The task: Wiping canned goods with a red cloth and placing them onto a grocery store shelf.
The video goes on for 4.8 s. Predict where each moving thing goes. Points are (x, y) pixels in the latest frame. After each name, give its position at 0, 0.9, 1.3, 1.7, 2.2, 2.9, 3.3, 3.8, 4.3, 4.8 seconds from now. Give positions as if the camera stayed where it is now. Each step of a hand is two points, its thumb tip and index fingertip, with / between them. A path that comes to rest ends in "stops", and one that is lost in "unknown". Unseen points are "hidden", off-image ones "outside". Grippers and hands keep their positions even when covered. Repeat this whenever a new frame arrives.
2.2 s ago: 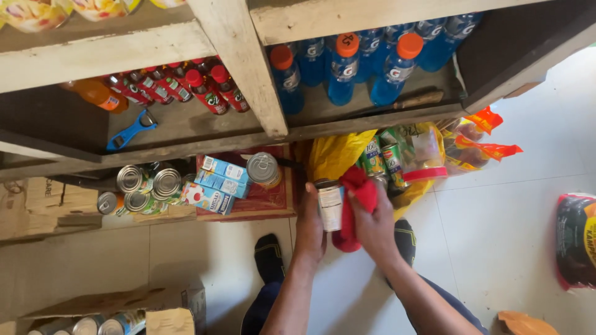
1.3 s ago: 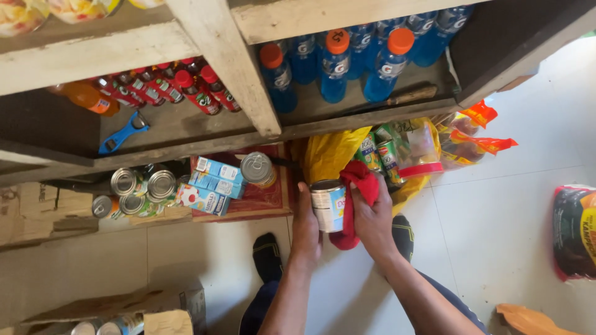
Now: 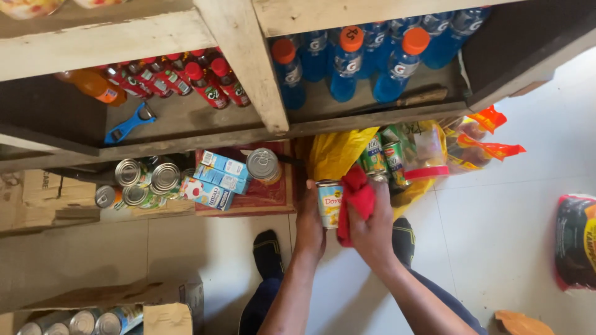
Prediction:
right hand: (345, 193)/(352, 185) (355, 183)/(359, 175) (356, 187)/(362, 177) (354, 188)/(360, 179) (352, 187)/(362, 178) (351, 192)/(359, 186) (353, 191)/(356, 188) (354, 189)/(362, 180) (352, 189)/(359, 185) (349, 193)/(353, 195)

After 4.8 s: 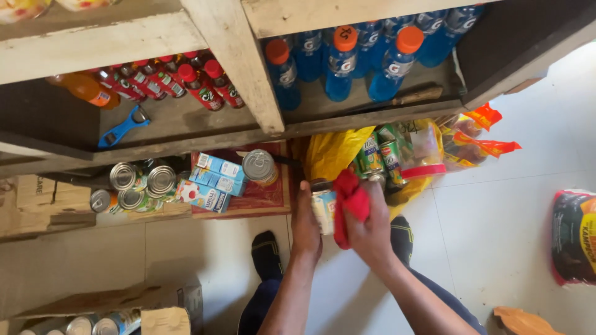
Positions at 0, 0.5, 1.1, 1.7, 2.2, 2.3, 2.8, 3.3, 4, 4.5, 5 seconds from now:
Doreen milk can with light blue and white label: (324, 209) (330, 208) (332, 211) (323, 207) (328, 204) (330, 204) (319, 200) (304, 187) (313, 190) (310, 190) (308, 189)
red cloth: (350, 202) (357, 199) (354, 201) (349, 200) (352, 216) (352, 217) (349, 208) (343, 209) (329, 216) (327, 219) (336, 210)
left hand: (306, 183)/(313, 180) (305, 185)/(325, 182) (313, 188)/(331, 191) (302, 182)/(319, 182) (289, 191)/(319, 177) (288, 193)/(321, 177) (282, 183)/(315, 177) (282, 174)/(308, 181) (290, 174)/(315, 182) (289, 174)/(312, 182) (289, 171)/(311, 178)
right hand: (346, 195)/(349, 197) (348, 186)/(353, 187) (346, 189)/(353, 187) (342, 196)/(349, 189) (354, 185)/(351, 188) (350, 182)/(345, 187) (344, 189)/(345, 190) (329, 203)/(341, 195) (323, 223)/(330, 204) (327, 226)/(327, 211) (338, 210)/(339, 197)

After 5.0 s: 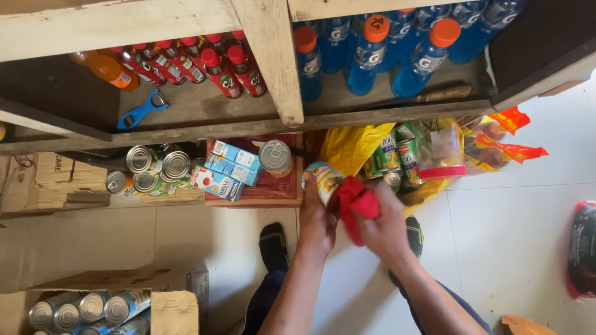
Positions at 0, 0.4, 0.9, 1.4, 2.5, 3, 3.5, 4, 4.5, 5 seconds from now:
Doreen milk can with light blue and white label: (325, 182) (327, 182) (324, 181) (327, 179) (314, 181) (312, 182) (313, 181) (314, 181) (314, 181) (318, 183)
red cloth: (354, 205) (351, 208) (361, 205) (370, 203) (347, 209) (358, 202) (350, 206) (343, 214) (353, 204) (360, 200)
left hand: (307, 162)/(328, 171) (308, 165)/(328, 175) (314, 178)/(329, 173) (315, 173)/(338, 171) (296, 173)/(317, 172) (296, 176)/(321, 173) (296, 174)/(324, 178) (296, 173)/(324, 178) (298, 174)/(321, 172) (302, 175)/(325, 174)
right hand: (356, 205)/(358, 192) (345, 210)/(352, 196) (355, 201)/(362, 189) (368, 207)/(377, 183) (345, 221)/(346, 190) (355, 209)/(360, 185) (347, 217)/(351, 191) (338, 228)/(339, 197) (348, 216)/(355, 195) (352, 206)/(365, 185)

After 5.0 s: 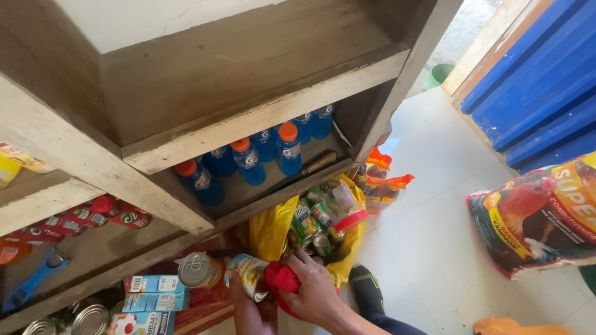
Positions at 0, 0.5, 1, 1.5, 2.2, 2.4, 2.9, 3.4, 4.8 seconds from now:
Doreen milk can with light blue and white label: (249, 276) (257, 278) (265, 276) (268, 280) (270, 276) (269, 283) (269, 284) (271, 275) (273, 281)
red cloth: (281, 280) (295, 267) (293, 270) (281, 289) (282, 290) (287, 273) (285, 278) (285, 291) (297, 273)
left hand: (229, 276)/(254, 264) (248, 271)/(255, 266) (290, 286)/(251, 259) (283, 293)/(266, 266) (279, 291)/(269, 263) (284, 290)/(266, 260) (291, 288)/(270, 263) (272, 281)/(266, 262) (285, 286)/(271, 260)
right hand: (277, 289)/(281, 264) (291, 263)/(297, 255) (286, 272)/(280, 252) (277, 298)/(274, 285) (280, 305)/(267, 275) (284, 279)/(283, 255) (279, 289)/(276, 263) (277, 302)/(271, 284) (287, 270)/(288, 254)

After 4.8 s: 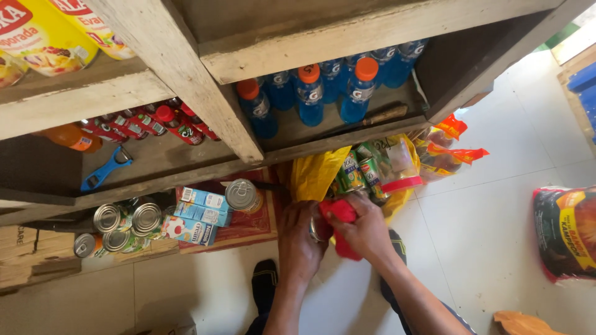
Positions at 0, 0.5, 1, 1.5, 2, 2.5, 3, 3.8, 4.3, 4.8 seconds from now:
Doreen milk can with light blue and white label: (317, 223) (309, 216) (309, 216) (312, 219) (314, 218) (317, 222) (317, 223) (324, 223) (307, 220) (319, 246)
red cloth: (342, 221) (357, 217) (343, 224) (340, 231) (334, 246) (332, 235) (334, 246) (374, 204) (356, 211) (349, 224)
left hand: (327, 231)/(319, 204) (324, 222)/(301, 197) (322, 224)/(304, 196) (322, 227)/(309, 199) (321, 229)/(311, 198) (319, 232)/(318, 202) (321, 230)/(318, 204) (337, 227)/(318, 200) (338, 235)/(311, 208) (328, 274)/(329, 222)
right hand: (332, 217)/(335, 202) (351, 212)/(351, 195) (335, 217)/(337, 200) (329, 228)/(327, 217) (320, 246)/(314, 233) (321, 232)/(320, 218) (326, 250)/(322, 238) (383, 181)/(385, 174) (378, 172)/(371, 190) (367, 188)/(345, 191)

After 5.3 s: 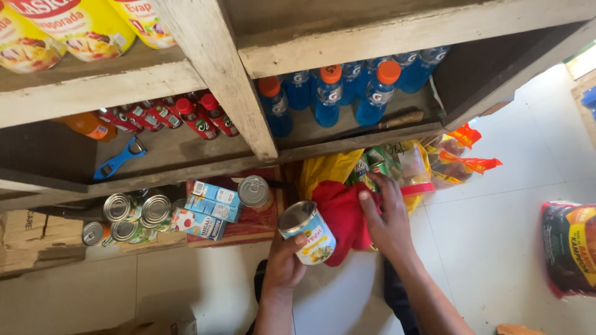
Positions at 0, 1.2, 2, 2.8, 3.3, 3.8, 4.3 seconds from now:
Doreen milk can with light blue and white label: (307, 233) (318, 241) (308, 241) (311, 234) (312, 216) (314, 223) (319, 228)
red cloth: (342, 218) (362, 242) (349, 239) (348, 228) (359, 207) (333, 214) (341, 220)
left hand: (304, 239)/(310, 208) (323, 259)/(323, 214) (303, 255)/(315, 213) (306, 241)/(315, 212) (325, 230)/(308, 199) (327, 229)/(314, 201) (329, 231)/(326, 202)
right hand: (364, 195)/(368, 175) (359, 227)/(349, 212) (355, 234)/(345, 213) (345, 225)/(343, 196) (353, 208)/(356, 185) (329, 221)/(329, 204) (336, 229)/(340, 219)

